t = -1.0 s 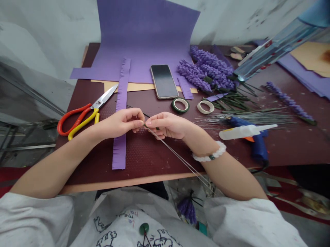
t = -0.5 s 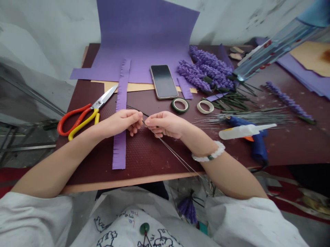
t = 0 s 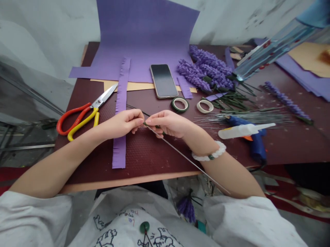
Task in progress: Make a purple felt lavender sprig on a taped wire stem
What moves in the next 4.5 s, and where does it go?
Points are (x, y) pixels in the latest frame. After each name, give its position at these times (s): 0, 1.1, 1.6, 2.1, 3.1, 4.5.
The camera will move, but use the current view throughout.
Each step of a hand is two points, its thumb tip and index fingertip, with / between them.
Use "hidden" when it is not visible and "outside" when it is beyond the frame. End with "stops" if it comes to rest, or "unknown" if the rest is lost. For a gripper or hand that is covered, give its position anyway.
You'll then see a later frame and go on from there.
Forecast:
thin wire stem bundle: (183, 156) (171, 153) (178, 153) (176, 153) (179, 151) (187, 152)
left hand: (144, 122)/(141, 127) (146, 119)/(140, 126) (146, 123)/(143, 126) (145, 122)/(144, 122) stops

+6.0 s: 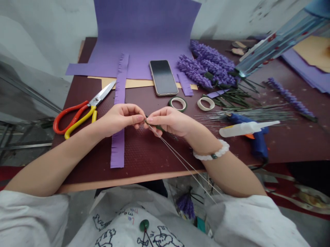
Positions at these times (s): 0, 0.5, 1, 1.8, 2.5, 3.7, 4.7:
thin wire stem bundle: (179, 157) (176, 158) (178, 153) (163, 150) (160, 146) (153, 139) (153, 138)
dark green floral tape roll: (177, 104) (177, 104) (176, 106) (176, 106) (175, 107) (173, 109) (172, 110)
left hand: (149, 119)/(144, 121) (149, 115)/(143, 119) (145, 115)/(145, 110) (147, 115)/(146, 113) (148, 111)/(144, 113) (144, 112)/(143, 103) (145, 112)/(146, 109)

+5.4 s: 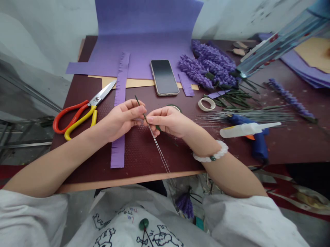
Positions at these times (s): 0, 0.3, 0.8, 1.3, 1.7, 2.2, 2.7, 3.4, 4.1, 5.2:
thin wire stem bundle: (153, 134) (154, 135) (153, 134) (154, 130) (154, 132) (151, 129) (150, 129) (149, 126) (150, 126) (151, 129)
left hand: (147, 110)/(146, 109) (147, 110)/(146, 109) (150, 114)/(146, 112) (146, 111)/(148, 105) (147, 113)/(145, 106) (150, 116)/(146, 113) stops

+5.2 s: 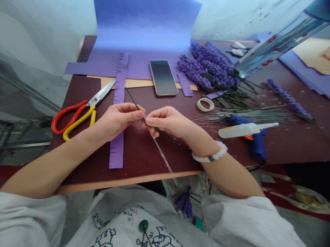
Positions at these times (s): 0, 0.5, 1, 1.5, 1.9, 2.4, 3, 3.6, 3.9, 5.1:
thin wire stem bundle: (149, 130) (148, 126) (148, 125) (148, 125) (151, 128) (151, 126) (149, 123) (147, 119) stops
left hand: (147, 115)/(144, 111) (145, 114)/(147, 100) (147, 115)/(146, 113) (147, 116)/(147, 108) (148, 115)/(145, 110) (147, 116)/(148, 106) (146, 113)/(145, 107) (150, 117)/(145, 114) stops

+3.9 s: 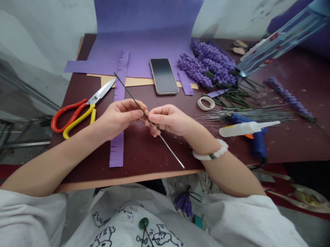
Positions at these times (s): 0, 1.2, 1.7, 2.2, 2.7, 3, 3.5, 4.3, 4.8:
thin wire stem bundle: (148, 119) (149, 117) (151, 118) (145, 113) (146, 113) (144, 111) (142, 106) (143, 111) (145, 114)
left hand: (148, 114)/(146, 111) (150, 113)/(145, 111) (149, 113)/(144, 110) (147, 110)/(141, 109) (145, 110)/(145, 105) (149, 112)/(144, 111) (142, 107)/(142, 102) (146, 110)/(143, 108) (148, 110)/(143, 113)
right hand: (149, 119)/(146, 126) (148, 117)/(149, 125) (149, 116)/(152, 126) (148, 116)/(148, 124) (148, 116)/(152, 124) (148, 115)/(149, 121) (148, 115)/(148, 121) stops

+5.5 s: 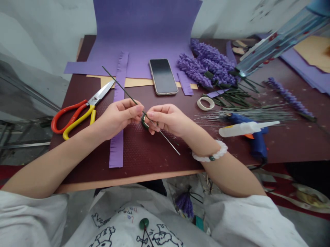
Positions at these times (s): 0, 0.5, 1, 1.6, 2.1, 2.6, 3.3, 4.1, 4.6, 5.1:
thin wire stem bundle: (142, 110) (137, 105) (139, 109) (140, 108) (135, 103) (138, 109) (138, 108) (138, 110) (136, 106) (132, 104)
left hand: (145, 109)/(143, 109) (144, 107)/(142, 106) (147, 112)/(143, 111) (148, 111)/(143, 113) (146, 112)/(146, 110) (147, 112)/(144, 112) (149, 114)/(145, 114) (148, 112)/(143, 114) (144, 113)/(144, 106) (146, 114)/(141, 111)

